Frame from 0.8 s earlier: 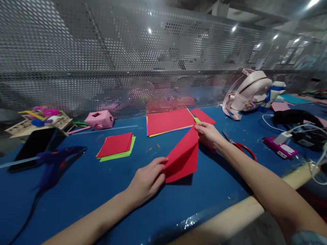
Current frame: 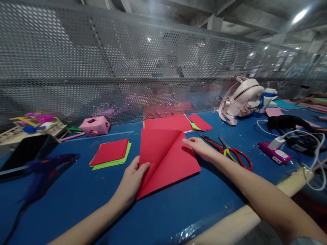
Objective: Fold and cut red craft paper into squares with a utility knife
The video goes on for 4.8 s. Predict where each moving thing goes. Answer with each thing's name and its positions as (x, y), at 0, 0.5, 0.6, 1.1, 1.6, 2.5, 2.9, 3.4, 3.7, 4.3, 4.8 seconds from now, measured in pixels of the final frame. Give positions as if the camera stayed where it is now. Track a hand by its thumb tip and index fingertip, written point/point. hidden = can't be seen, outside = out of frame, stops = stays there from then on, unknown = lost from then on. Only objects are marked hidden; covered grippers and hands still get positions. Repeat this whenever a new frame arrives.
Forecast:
red paper sheet: (166, 160) (170, 163) (171, 165) (174, 168) (172, 164) (172, 170) stops
left hand: (151, 162)/(151, 158) (152, 153)/(149, 153) (154, 155)/(149, 156) (150, 159)/(147, 154) (152, 163)/(150, 157) (153, 171)/(155, 156) (151, 173)/(154, 172) (157, 189)/(161, 190) (156, 190)/(161, 192) (157, 190)/(163, 190) (156, 194)/(169, 189)
right hand: (183, 140)/(183, 145) (188, 155)/(186, 151) (191, 157)/(188, 154) (191, 159)/(192, 159) (194, 145)/(193, 142) (200, 174)/(196, 175) (202, 175)/(198, 177) (204, 176)/(200, 180) (205, 177)/(201, 180) (208, 172)/(202, 180) (206, 172)/(202, 181)

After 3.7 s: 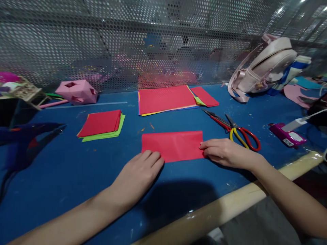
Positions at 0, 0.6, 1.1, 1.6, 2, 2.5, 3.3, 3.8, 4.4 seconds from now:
left hand: (155, 165)/(161, 166) (156, 165)/(162, 164) (156, 168)/(168, 164) (163, 170)/(175, 167) stops
right hand: (209, 156)/(203, 158) (212, 151)/(204, 158) (211, 151)/(205, 159) (210, 150)/(202, 157) (209, 144)/(208, 145) (205, 149)/(208, 145) (207, 149)/(207, 147) stops

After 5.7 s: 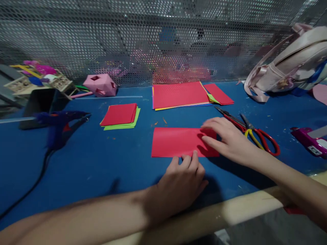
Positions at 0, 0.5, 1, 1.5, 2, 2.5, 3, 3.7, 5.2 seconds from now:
left hand: (205, 181)/(198, 165) (205, 179)/(199, 164) (204, 178)/(199, 164) (203, 178)/(199, 163) (199, 176)/(198, 164) (202, 176)/(199, 165) (203, 176)/(199, 164) stops
right hand: (205, 137)/(201, 131) (182, 140)/(179, 129) (183, 140)/(178, 130) (183, 143)/(179, 130) (184, 142)/(179, 130) (184, 140)/(178, 130) (189, 136)/(180, 129) (176, 155)/(166, 144) (175, 152)/(165, 134)

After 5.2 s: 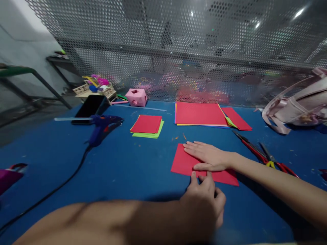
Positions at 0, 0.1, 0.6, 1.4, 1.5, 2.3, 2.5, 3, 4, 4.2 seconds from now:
red paper sheet: (202, 165) (202, 164) (203, 164) (203, 162) (203, 163) (201, 162) (201, 162) (204, 161) (212, 156) (211, 157)
left hand: (221, 205)/(215, 190) (221, 206)/(215, 191) (221, 207)/(215, 191) (199, 160)/(201, 160) (199, 160)/(201, 160) (184, 158)/(185, 147) (178, 151)/(182, 147) (187, 142)/(186, 146) (205, 174)/(204, 171) (206, 175)/(203, 173)
right hand: (192, 171)/(183, 150) (186, 171)/(177, 149) (184, 168)/(176, 145) (207, 167)/(204, 150) (203, 168)/(202, 151) (218, 164)/(220, 152) (219, 161)/(219, 153) (226, 150)/(223, 154) (212, 171)/(207, 167) (211, 171)/(207, 170)

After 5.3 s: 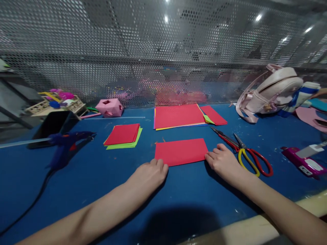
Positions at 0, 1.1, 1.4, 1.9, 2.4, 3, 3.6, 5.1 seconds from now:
red paper sheet: (182, 152) (181, 153) (182, 152) (184, 152) (183, 152) (181, 152) (181, 150) (179, 162)
left hand: (153, 171)/(161, 173) (183, 184)/(176, 173) (184, 184)/(181, 173) (168, 155)/(165, 155) (175, 155)/(172, 145) (155, 144)/(160, 141) (159, 141)/(162, 136) (147, 175)/(154, 178)
right hand: (208, 156)/(210, 161) (195, 179)/(206, 157) (186, 186)/(181, 169) (204, 160)/(206, 161) (199, 163)/(195, 163) (199, 163)/(195, 163) (199, 163)/(195, 163) (215, 165)/(219, 165)

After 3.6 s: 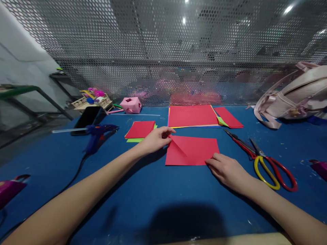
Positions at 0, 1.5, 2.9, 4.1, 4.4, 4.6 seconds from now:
red paper sheet: (193, 150) (191, 162) (186, 162) (184, 165) (183, 159) (181, 156)
red and black utility knife: (242, 144) (242, 144) (242, 144) (240, 169) (237, 172) (232, 170)
left hand: (172, 140)/(175, 134) (161, 170)/(167, 174) (180, 153)/(177, 153) (176, 152)/(175, 150) (183, 185)/(196, 182) (179, 172)/(190, 170)
right hand: (210, 165)/(206, 165) (229, 170)/(232, 170) (212, 156)/(208, 140) (250, 177)/(239, 169) (249, 181)/(238, 172) (242, 178)/(232, 171)

